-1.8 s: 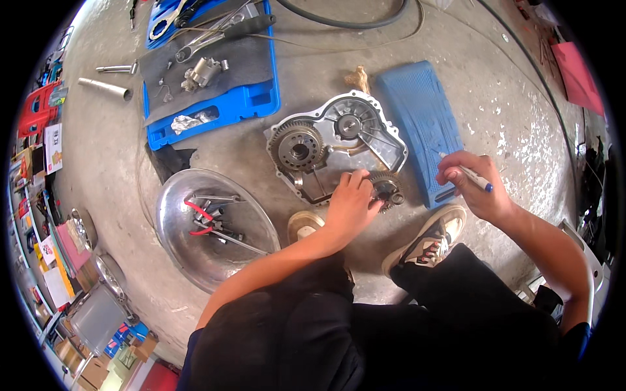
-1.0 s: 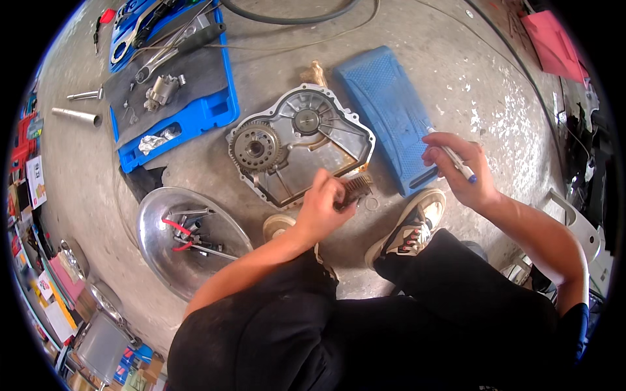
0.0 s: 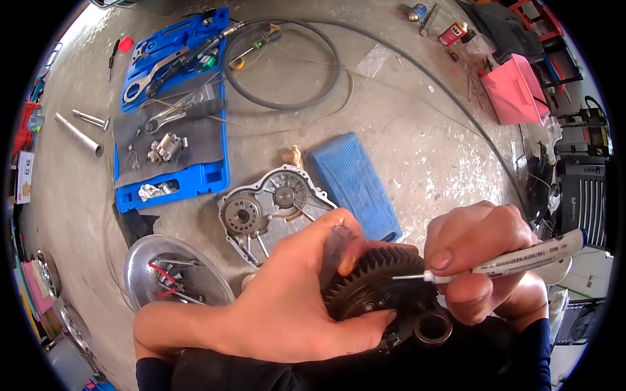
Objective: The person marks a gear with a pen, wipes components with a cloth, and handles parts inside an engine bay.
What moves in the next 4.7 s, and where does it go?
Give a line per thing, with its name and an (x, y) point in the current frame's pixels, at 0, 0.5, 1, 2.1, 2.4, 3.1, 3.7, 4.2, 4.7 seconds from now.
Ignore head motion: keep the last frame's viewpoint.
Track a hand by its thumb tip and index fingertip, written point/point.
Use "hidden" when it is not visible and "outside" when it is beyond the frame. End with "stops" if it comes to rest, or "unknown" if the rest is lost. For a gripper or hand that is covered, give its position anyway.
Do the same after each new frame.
dark steel helical gear: (379, 296) (377, 297) (379, 294) (370, 294) stops
white long-nib marker pen: (509, 262) (494, 243) (469, 168) (481, 259) (479, 259) (479, 253) (478, 256) stops
clear plastic pen cap: (335, 252) (333, 255) (310, 251) (328, 255) (329, 255) (331, 254) stops
left hand: (377, 325)/(347, 263) (370, 324)/(343, 270) (369, 318)/(331, 264) (366, 323)/(335, 268) (368, 325)/(339, 271) stops
right hand: (435, 332)/(450, 268) (435, 276)/(433, 244) (474, 136)/(441, 174) (409, 295)/(424, 258) (404, 290)/(422, 256) (399, 280)/(413, 253) (401, 286)/(412, 262) (409, 276)/(419, 253) (405, 280)/(416, 255)

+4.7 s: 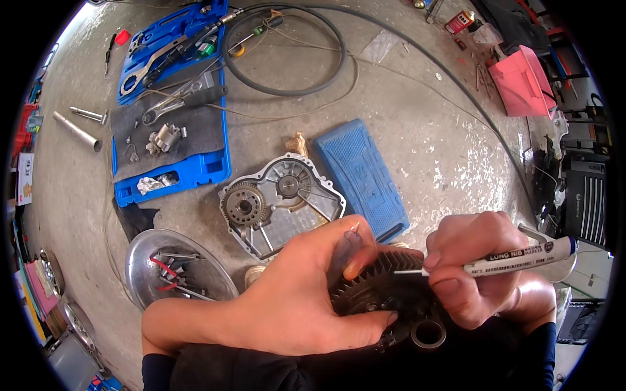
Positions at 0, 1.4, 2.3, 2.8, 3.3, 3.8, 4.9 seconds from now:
dark steel helical gear: (383, 297) (302, 199) (291, 189) stops
white long-nib marker pen: (503, 262) (329, 205) (315, 184) (315, 143) (286, 138) (261, 142) (317, 162)
small crumpled stained cloth: (295, 144) (295, 144) (295, 144) (295, 144) (265, 134) (240, 129) (294, 144)
clear plastic pen cap: (344, 254) (281, 209) (282, 231) hidden hidden hidden hidden
left hand: (380, 327)/(348, 275) (306, 198)/(291, 201) (294, 228)/(284, 212) (157, 200)/(185, 212) (155, 182)/(181, 203) (165, 169)/(193, 181) (245, 204)/(224, 202)
right hand: (423, 282)/(436, 255) (316, 227)/(320, 177) (313, 213)/(307, 176) (320, 141)/(309, 129) (280, 148)/(259, 131) (260, 148)/(237, 141) (299, 163)/(299, 149)

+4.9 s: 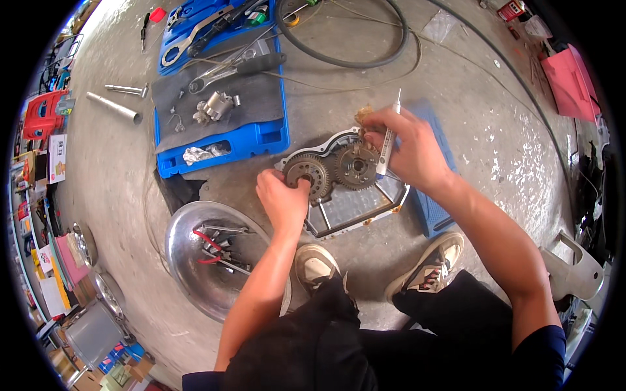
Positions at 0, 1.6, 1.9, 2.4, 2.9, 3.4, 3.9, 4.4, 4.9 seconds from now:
steel gear with ring of holes: (308, 179) (353, 216) (366, 223) (374, 244) (383, 244) (390, 249) (416, 264) (425, 274) (427, 275)
white long-nib marker pen: (389, 139) (390, 182) (398, 177) (395, 188) (423, 185) (438, 165) (507, 154) (531, 256) (529, 254)
small crumpled stained cloth: (365, 117) (353, 167) (361, 163) (365, 181) (382, 161) (415, 160) (448, 160) stops
clear plastic pen cap: hidden (329, 170) (328, 173) (339, 192) (350, 187) (352, 194) (379, 213) (386, 220) (393, 219)
left hand: (302, 179)/(279, 175) (363, 216)/(357, 170) (370, 227)/(359, 172) (386, 241)/(369, 190) (397, 242)/(368, 202) (402, 263)/(366, 205) (427, 290)/(387, 224) (428, 295)/(389, 234) (435, 296)/(397, 236)
right hand: (371, 138)/(370, 123) (364, 182)/(365, 147) (366, 174)/(371, 148) (363, 206)/(367, 174) (379, 174)/(393, 164) (404, 144)/(413, 142) (480, 146)/(461, 140) (453, 272)/(479, 238) (465, 284)/(486, 245)

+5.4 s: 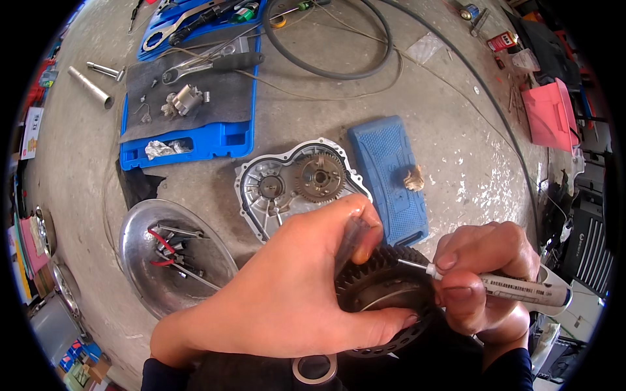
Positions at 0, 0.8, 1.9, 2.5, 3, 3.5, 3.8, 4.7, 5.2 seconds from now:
dark steel helical gear: (320, 177) (320, 177) (320, 177) (320, 177) (320, 177) (320, 177) (308, 167) (295, 155) (301, 162)
steel gear with ring of holes: (384, 300) (382, 298) (383, 305) (312, 241) (269, 199) (276, 196) (280, 199) (277, 193) (272, 196)
white long-nib marker pen: (501, 285) (500, 286) (500, 298) (529, 188) (453, 182) (355, 183) (339, 191) (336, 186) (347, 194)
left hand: (394, 326)/(351, 262) (388, 325)/(346, 261) (385, 325)/(343, 272) (318, 252)/(289, 206) (275, 209)/(272, 178) (278, 203)/(273, 177) (278, 207)/(273, 186) (286, 219)/(280, 185) (270, 216)/(280, 189)
right hand: (437, 296)/(455, 268) (426, 317)/(454, 276) (418, 326)/(451, 284) (519, 158)/(491, 164) (421, 161)/(416, 172) (327, 210)/(351, 171) (315, 209)/(337, 177) (317, 203)/(332, 171) (325, 213)/(343, 178)

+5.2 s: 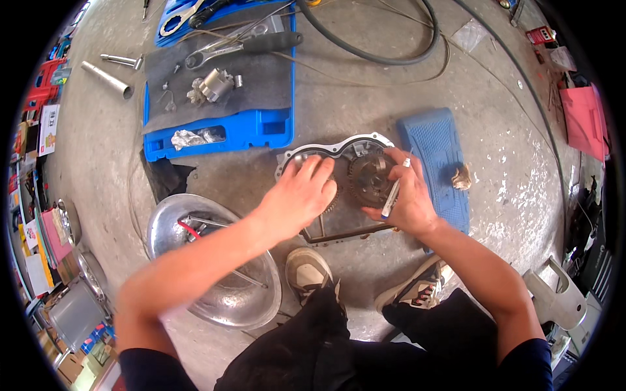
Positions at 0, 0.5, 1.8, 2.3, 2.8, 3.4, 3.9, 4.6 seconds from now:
dark steel helical gear: (374, 179) (398, 215) (337, 238) (317, 198) (307, 180) (312, 178) stops
steel gear with ring of holes: (316, 191) (329, 186) (371, 172) (364, 172) (358, 172) (361, 166) (364, 167) (370, 169)
white long-nib marker pen: (395, 190) (410, 222) (357, 230) (357, 170) (371, 167) (369, 168) (373, 172) (394, 164)
clear plastic pen cap: hidden hidden (305, 203) (274, 185) (283, 192) (293, 199) (277, 193) hidden
left hand: (311, 209)/(323, 182) (328, 187)/(337, 183) (336, 237)/(316, 206) (313, 193)/(301, 178) (304, 176)/(285, 184) (323, 182)/(293, 190) (307, 179)/(287, 193) (307, 194)/(291, 185)
right hand: (370, 208)/(393, 173) (389, 240)/(409, 209) (365, 256)/(340, 232) (357, 208)/(348, 173) (378, 176)/(365, 156) (352, 188)/(375, 155) (350, 187)/(380, 160) (369, 176)/(391, 151)

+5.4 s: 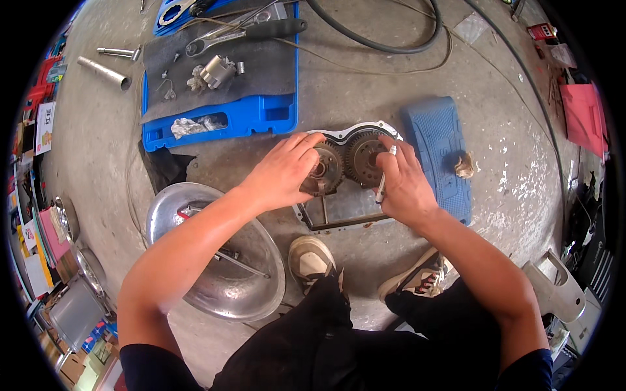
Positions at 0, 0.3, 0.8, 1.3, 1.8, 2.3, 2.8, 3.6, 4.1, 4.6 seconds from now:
white long-nib marker pen: (385, 176) (385, 175) (367, 165) (367, 160) (367, 164) (397, 155) (465, 180) (477, 187) (472, 202) (470, 193)
small crumpled stained cloth: (464, 165) (464, 165) (464, 165) (464, 165) (464, 165) (464, 165) (456, 169) (452, 127) (435, 153) (447, 145)
clear plastic pen cap: hidden hidden hidden hidden hidden hidden hidden (444, 130) (463, 124) (456, 145)
left hand: (307, 191)/(308, 168) (309, 194)/(305, 172) (306, 192)/(302, 172) (310, 188)/(306, 168) (312, 190)/(308, 170) (308, 190)/(312, 165) (288, 179)/(274, 144) (468, 112)/(474, 126) (456, 81)/(485, 137) (444, 92)/(466, 150)
right hand: (390, 182)/(381, 161) (388, 182)/(381, 160) (371, 168)/(370, 155) (370, 176)/(368, 149) (371, 175)/(368, 152) (387, 180)/(400, 141) (462, 177)/(466, 163) (472, 171)/(481, 147) (463, 195)/(469, 174) (468, 183)/(473, 165)

